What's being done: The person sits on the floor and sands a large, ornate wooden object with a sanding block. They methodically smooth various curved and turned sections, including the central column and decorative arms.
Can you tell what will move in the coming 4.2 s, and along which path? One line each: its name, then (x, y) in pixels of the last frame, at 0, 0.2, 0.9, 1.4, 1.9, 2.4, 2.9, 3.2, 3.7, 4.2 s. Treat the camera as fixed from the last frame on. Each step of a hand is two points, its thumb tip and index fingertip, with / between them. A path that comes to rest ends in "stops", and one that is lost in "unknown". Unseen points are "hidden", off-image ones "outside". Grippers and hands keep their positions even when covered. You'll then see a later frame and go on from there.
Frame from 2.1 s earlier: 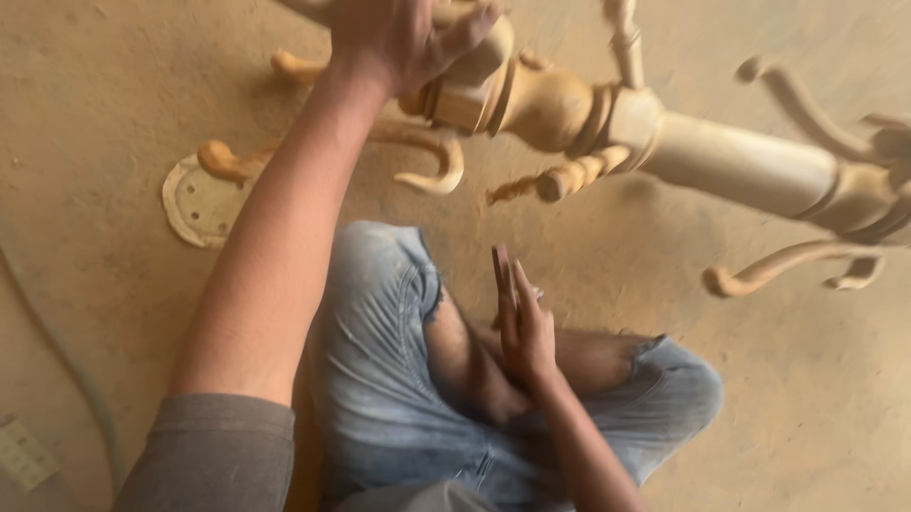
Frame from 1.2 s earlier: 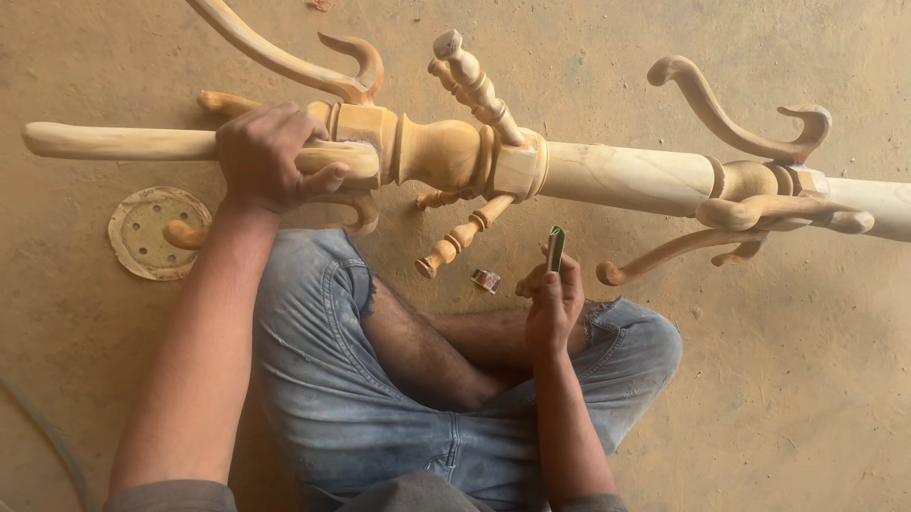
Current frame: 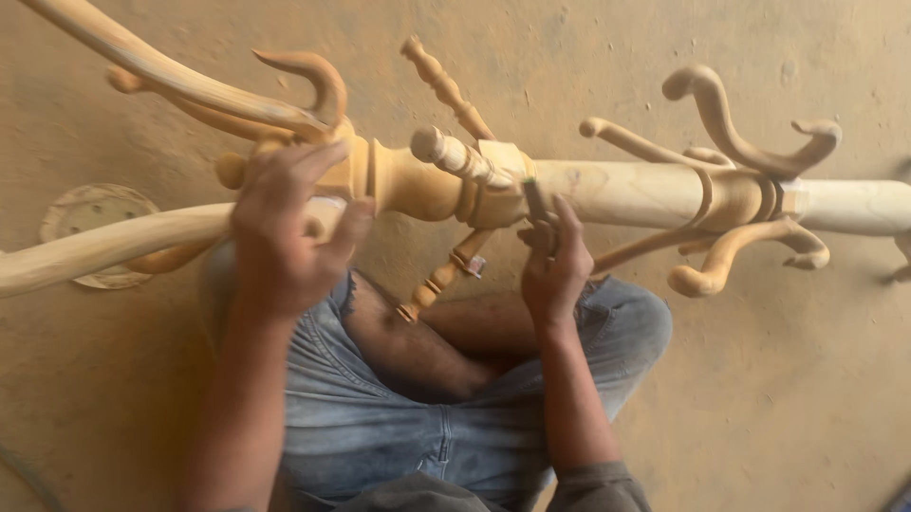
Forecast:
ornate wooden coat stand: (576, 189) (576, 182) (552, 166) (533, 173) (560, 180) (546, 179) (553, 193) (552, 195) (578, 174) (567, 156)
small sanding block: (535, 202) (525, 212) (528, 203) (614, 204) hidden hidden hidden (539, 253) (513, 187) (515, 185)
left hand: (372, 189)/(341, 147) (466, 152)/(469, 120) (481, 145)/(487, 143) (490, 138)/(501, 133) (510, 137)/(515, 142) (522, 145)/(517, 131) (498, 209)/(490, 191) (485, 161)/(489, 160) (458, 190)/(463, 191) (460, 192)/(460, 190)
right hand: (554, 216)/(568, 192) (539, 211)/(543, 196) (540, 206)/(523, 197) (595, 202)/(596, 195) (550, 172)/(568, 158) (537, 173)/(564, 142) (520, 208)/(552, 208) (532, 257)/(555, 232) (533, 206)/(534, 195) (529, 217)/(535, 210)

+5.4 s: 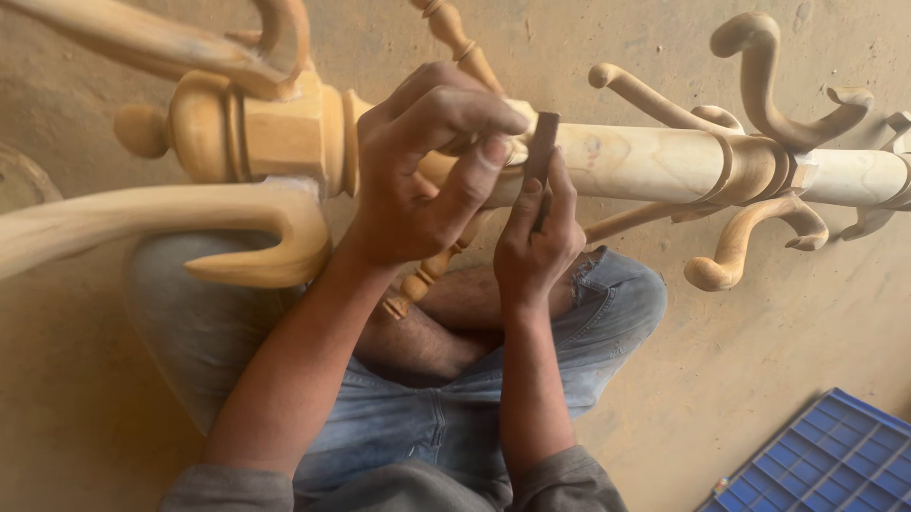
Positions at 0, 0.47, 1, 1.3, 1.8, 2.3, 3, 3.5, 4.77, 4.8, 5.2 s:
ornate wooden coat stand: (605, 161) (595, 165) (594, 158) (588, 156) (592, 154) (589, 138) (598, 144) (587, 148) (583, 145) (583, 143) (558, 136)
small sanding block: (539, 154) (522, 192) (478, 164) (514, 168) (511, 166) (526, 153) (514, 151) (524, 167) (474, 157) (475, 162) (459, 150)
left hand: (502, 131)/(513, 123) (500, 147)/(472, 76) (505, 204)/(470, 98) (506, 195)/(491, 105) (490, 182)/(471, 73) (507, 145)/(478, 44) (483, 135)/(451, 52) (473, 144)/(445, 62) (475, 130)/(464, 124) (480, 125)/(463, 119) (476, 141)/(476, 124)
right hand: (545, 199)/(569, 167) (532, 198)/(539, 200) (520, 175)/(510, 171) (538, 172)/(524, 167) (532, 174)/(522, 166) (550, 163)/(539, 161) (542, 170)/(532, 168) (533, 163)/(522, 159) (585, 139)/(596, 135) (603, 124)/(614, 119) (595, 66)/(597, 77)

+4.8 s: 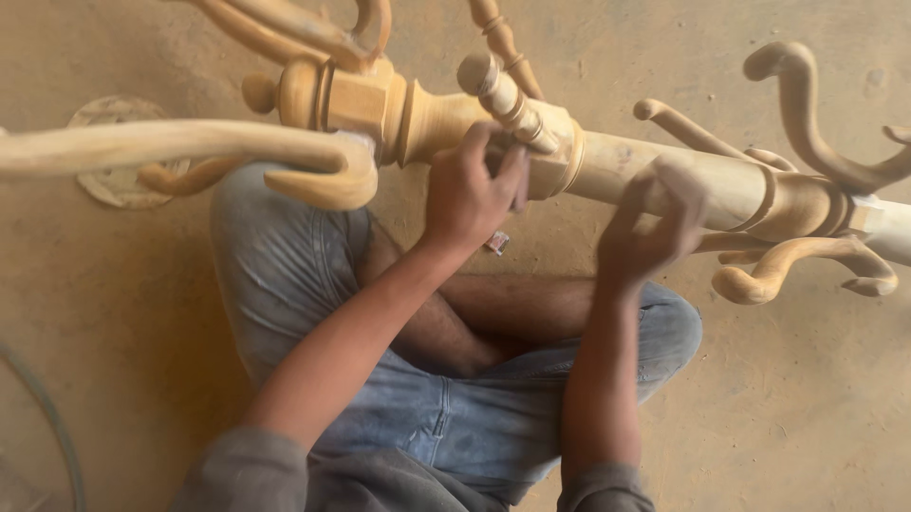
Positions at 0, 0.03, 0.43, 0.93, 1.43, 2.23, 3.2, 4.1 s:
ornate wooden coat stand: (619, 168) (620, 168) (603, 172) (594, 170) (601, 171) (603, 168) (612, 162) (643, 166)
small sanding block: (515, 171) (515, 174) (500, 159) (487, 172) (517, 177) (515, 176) (521, 185) (522, 156)
left hand: (519, 146)/(510, 141) (523, 140)/(509, 136) (516, 151)/(518, 137) (501, 164)/(505, 158) (535, 192)/(497, 136) (518, 192)/(498, 155) (528, 236)/(521, 191) (514, 147)/(515, 138)
right hand: (624, 166)/(634, 163) (643, 155)/(653, 150) (643, 110)/(645, 122) (637, 122)/(639, 129) (650, 121)/(644, 129) (653, 126)/(653, 126) (658, 120)/(675, 118) (699, 121)/(690, 124)

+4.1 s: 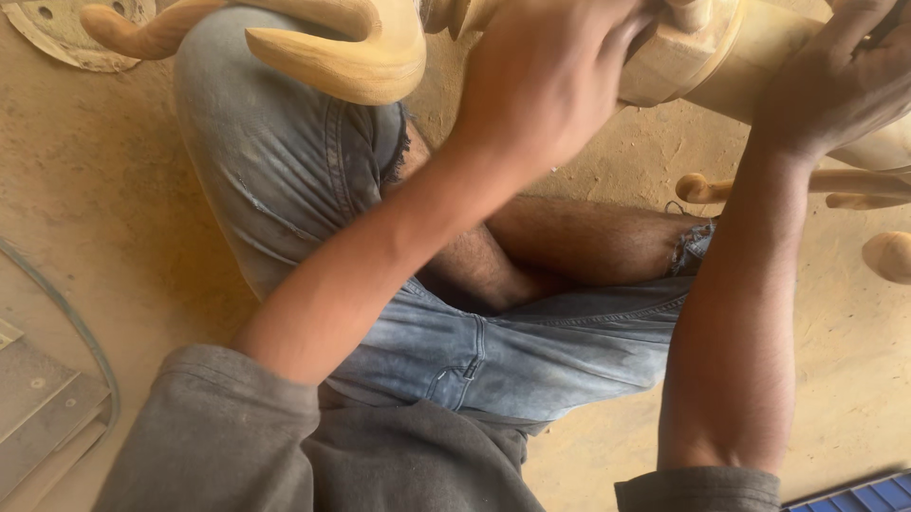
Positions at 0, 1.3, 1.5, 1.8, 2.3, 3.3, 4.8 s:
ornate wooden coat stand: (769, 64) (763, 76) (792, 85) (814, 62) (813, 57) (814, 92) hidden
small sanding block: (641, 36) (663, 58) (659, 58) (674, 67) (668, 75) (720, 74) (684, 75)
left hand: (632, 20)/(636, 3) (607, 44)/(614, 22) (609, 55)/(625, 22) (646, 67)/outside (643, 13)/outside (621, 28)/(608, 2) unknown
right hand: outside/(866, 2) (771, 26)/outside (683, 66)/(722, 39) (701, 69)/(711, 71) (740, 85)/(729, 89) (694, 116)/(768, 94) (642, 99)/(685, 84)

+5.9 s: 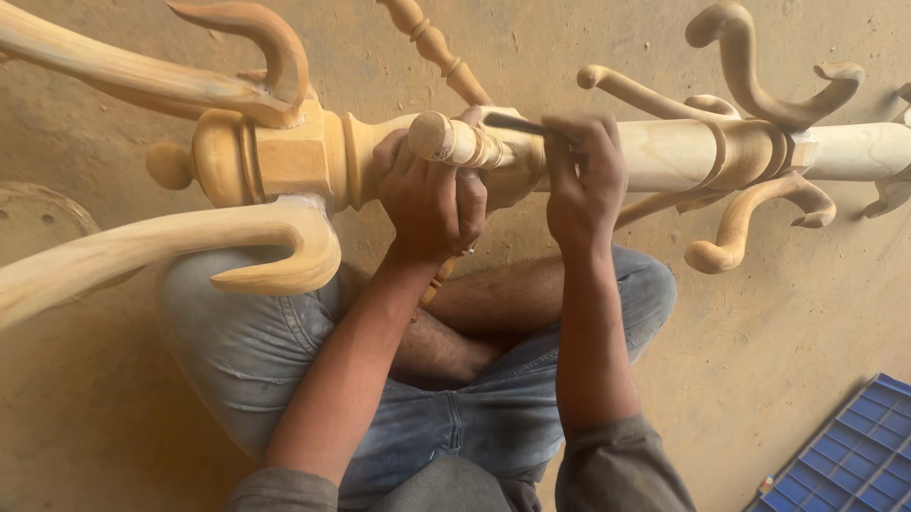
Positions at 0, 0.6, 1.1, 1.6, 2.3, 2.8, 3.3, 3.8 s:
ornate wooden coat stand: (626, 154) (588, 156) (594, 161) (589, 154) (587, 168) stops
small sanding block: (524, 127) (519, 169) (520, 155) (516, 150) (456, 250) (460, 244) (493, 159) (496, 97)
left hand: (464, 161)/(472, 110) (467, 163)/(462, 116) (468, 149)/(474, 137) (460, 156)/(464, 146) (412, 130)/(412, 93) (391, 122)/(406, 79) (421, 111)/(425, 77) (461, 115)/(451, 77)
right hand: (554, 154)/(553, 141) (505, 187)/(535, 164) (495, 169)/(515, 149) (497, 190)/(508, 181) (461, 275)/(470, 249) (463, 266)/(466, 238) (508, 193)/(514, 162) (505, 110)/(511, 96)

